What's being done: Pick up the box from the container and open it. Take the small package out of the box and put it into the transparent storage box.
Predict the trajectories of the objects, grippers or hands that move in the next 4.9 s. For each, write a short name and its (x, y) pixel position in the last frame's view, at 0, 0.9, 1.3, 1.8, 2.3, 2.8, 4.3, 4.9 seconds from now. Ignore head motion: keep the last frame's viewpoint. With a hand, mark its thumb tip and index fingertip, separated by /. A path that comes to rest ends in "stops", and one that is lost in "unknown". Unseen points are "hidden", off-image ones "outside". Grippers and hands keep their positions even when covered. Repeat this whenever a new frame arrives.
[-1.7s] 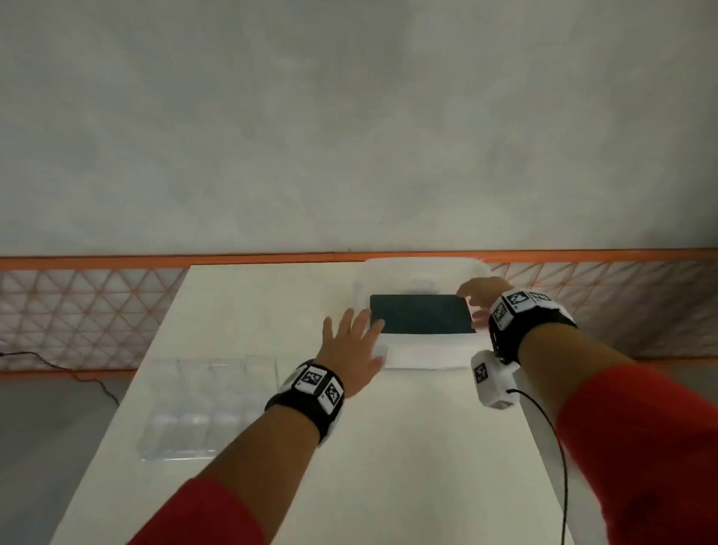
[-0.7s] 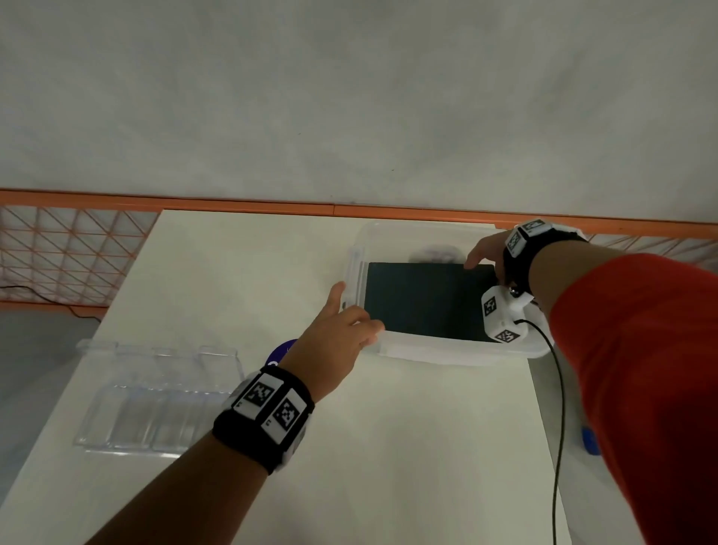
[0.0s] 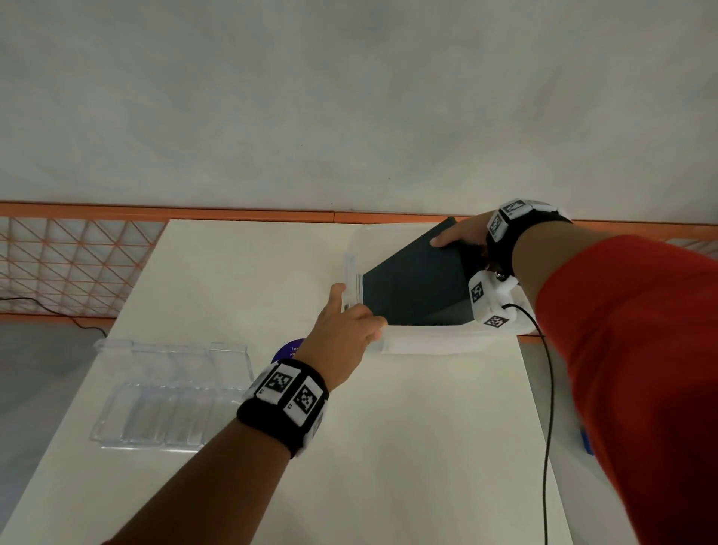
dark green cardboard box: (422, 281) (413, 367) (362, 497) outside (416, 538) (412, 489) (402, 460) (403, 458)
bunch of small white packets: hidden hidden hidden hidden hidden (388, 540) (368, 516) (367, 523)
left hand: (371, 328)/(384, 321) (289, 313)/(309, 293) (300, 471)/(298, 439) (347, 515)/(343, 472) (343, 494)/(325, 469) (319, 437)/(326, 439) (340, 521)/(334, 450) (341, 519)/(333, 453)
right hand: (428, 249)/(453, 259) (492, 324)/(489, 319) (420, 445)/(427, 455) (478, 509)/(483, 502) (480, 478)/(487, 491) (501, 451)/(490, 452) (379, 521)/(399, 471) (383, 505)/(396, 500)

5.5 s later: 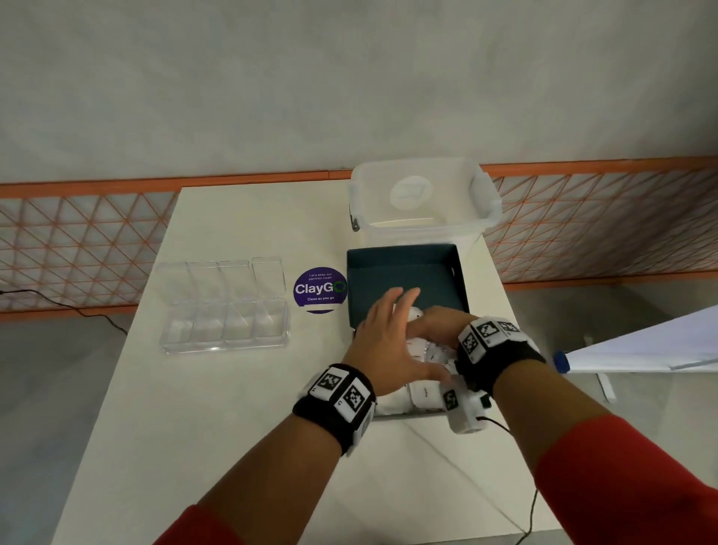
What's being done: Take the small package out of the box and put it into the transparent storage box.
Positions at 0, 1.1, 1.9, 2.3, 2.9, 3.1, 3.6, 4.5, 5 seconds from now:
bunch of small white packets: (425, 348) (338, 338) (296, 332) (288, 324) (260, 315) (272, 309) (291, 300) (286, 308) (282, 311)
left hand: (449, 373)/(415, 290) (370, 350)/(353, 282) (301, 334)/(281, 313) (269, 328)/(272, 306) (239, 319)/(235, 309) (229, 311)/(232, 302) (235, 317)/(247, 316) (256, 331)/(268, 323) (258, 341)/(268, 319)
right hand: (397, 339)/(405, 340) (328, 306)/(321, 311) (301, 336)/(290, 307) (283, 334)/(281, 306) (253, 327)/(264, 299) (264, 318)/(281, 297) (286, 308)/(300, 289) (280, 313)/(292, 297) (274, 315)/(288, 301)

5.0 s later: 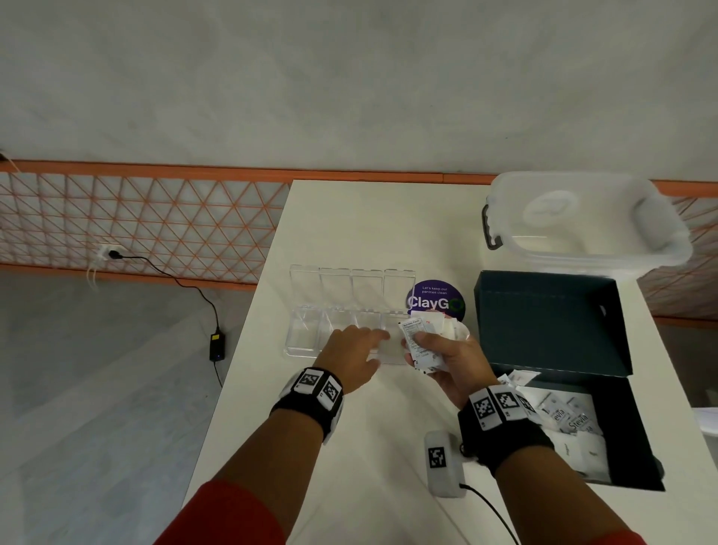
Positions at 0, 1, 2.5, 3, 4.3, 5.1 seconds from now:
bunch of small white packets: (433, 339) (431, 337) (441, 330) (438, 340) (453, 333) (446, 328)
left hand: (379, 356)/(388, 333) (391, 319)/(374, 333) (433, 332)/(421, 305) (414, 337)/(422, 318) (390, 324)/(397, 324) (402, 324)/(398, 328)
right hand: (412, 337)/(417, 319) (417, 339)/(423, 321) (424, 333)/(420, 318) (431, 327)/(422, 316) (440, 327)/(443, 309) (431, 324)/(433, 309)

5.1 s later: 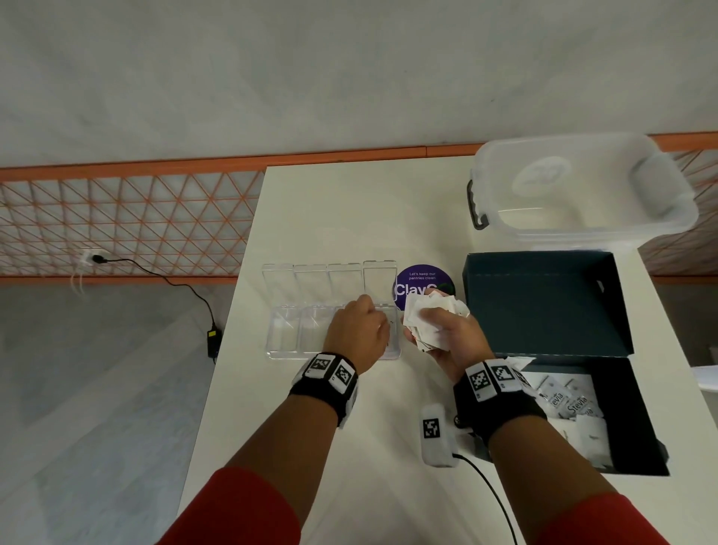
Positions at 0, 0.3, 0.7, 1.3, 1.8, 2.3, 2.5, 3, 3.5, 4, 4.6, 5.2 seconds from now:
bunch of small white packets: (433, 319) (423, 327) (413, 339) (413, 338) (422, 330) (416, 332) (404, 338) (403, 350) (403, 346) (405, 342) (395, 347) (380, 352)
small white Stevia packet: (390, 335) (382, 340) (369, 348) stops
small white packet with red print: hidden hidden (385, 323) (351, 327) (355, 337) stops
small white packet with dark print: hidden hidden hidden hidden hidden hidden (376, 322) (311, 322) (316, 337) (319, 338) (317, 345) hidden
left hand: (386, 318)/(383, 321) (411, 322)/(402, 296) (378, 332)/(390, 307) (332, 317)/(344, 318) (338, 324)/(351, 325) (387, 325)/(383, 305) (383, 334)/(384, 305) (303, 309)/(308, 301) (311, 316)/(317, 322) (324, 323)/(320, 326) (328, 344)/(328, 338) (347, 338)/(351, 320)
right hand: (417, 316)/(419, 298) (404, 325)/(400, 309) (391, 343)/(389, 316) (396, 334)/(396, 315) (405, 322)/(409, 306) (396, 328)/(393, 313) (385, 334)/(381, 315) (380, 344)/(381, 323) (382, 338)/(381, 318) (383, 333)/(385, 315) (373, 339)/(375, 321) (364, 355)/(356, 333)

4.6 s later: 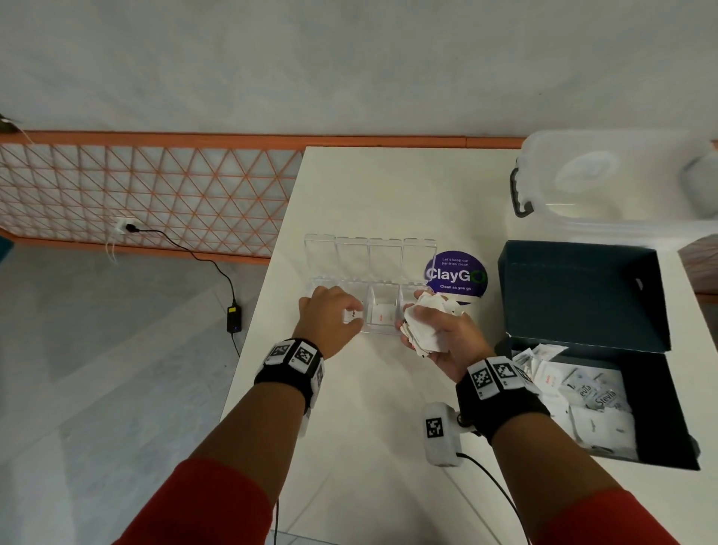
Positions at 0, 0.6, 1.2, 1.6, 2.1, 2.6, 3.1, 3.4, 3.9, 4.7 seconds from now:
bunch of small white packets: (432, 321) (416, 325) (396, 324) (406, 323) (406, 318) (395, 320) (407, 324) (421, 319) (442, 310) (435, 311)
small cream packet: hidden (386, 309) (363, 299) (318, 294) (329, 306) (322, 304) (316, 302) stops
left hand: (363, 316)/(363, 310) (385, 308)/(391, 291) (354, 291)/(350, 280) (306, 277)/(315, 275) (319, 291)/(327, 288) (351, 284)/(346, 295) (384, 316)/(379, 305) (371, 294)/(370, 289) (373, 296)/(381, 294) (372, 303)/(382, 298)
right hand: (412, 311)/(413, 296) (400, 326)/(392, 306) (376, 319)/(381, 304) (382, 317)/(388, 307) (381, 313)/(388, 301) (387, 316)/(380, 301) (390, 326)/(388, 303) (404, 319)/(405, 297) (424, 310)/(425, 292) (422, 306)/(419, 291)

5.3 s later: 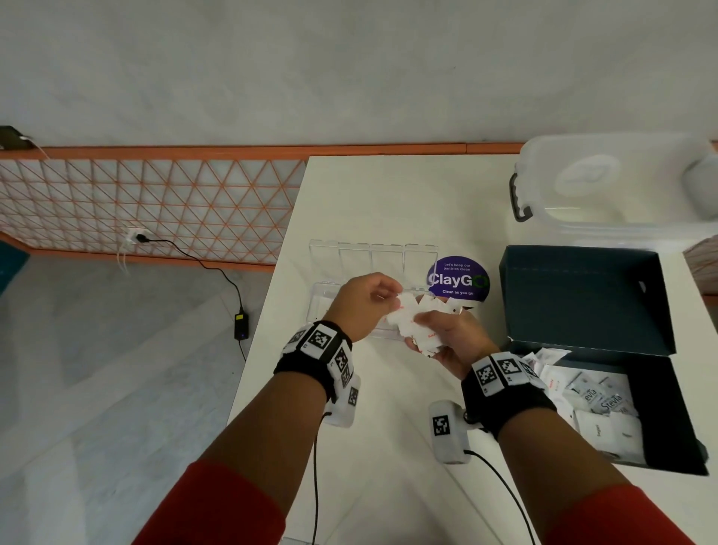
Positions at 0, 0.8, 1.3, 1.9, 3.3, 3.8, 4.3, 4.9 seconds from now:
bunch of small white packets: (429, 321) (441, 320) (443, 317) (432, 322) (444, 314) (436, 313) (431, 314) (447, 312)
small white packet with red print: (403, 308) (387, 307) (389, 316) hidden hidden hidden hidden hidden
small white packet with red print: hidden hidden hidden (406, 319) (389, 315) hidden hidden hidden
small white packet with red print: hidden hidden hidden hidden hidden hidden (401, 311) (385, 305)
left hand: (397, 300)/(403, 291) (375, 292)/(387, 283) (379, 301)/(392, 301) (407, 314)/(413, 307) (380, 299)/(388, 295) (427, 319)/(419, 300) (397, 305)/(411, 294) (380, 289)/(386, 289)
right hand: (411, 321)/(410, 302) (426, 318)/(426, 299) (428, 316)/(434, 299) (413, 312)/(415, 303) (427, 305)/(427, 299) (424, 308)/(417, 290) (411, 311)/(411, 293) (427, 307)/(432, 293)

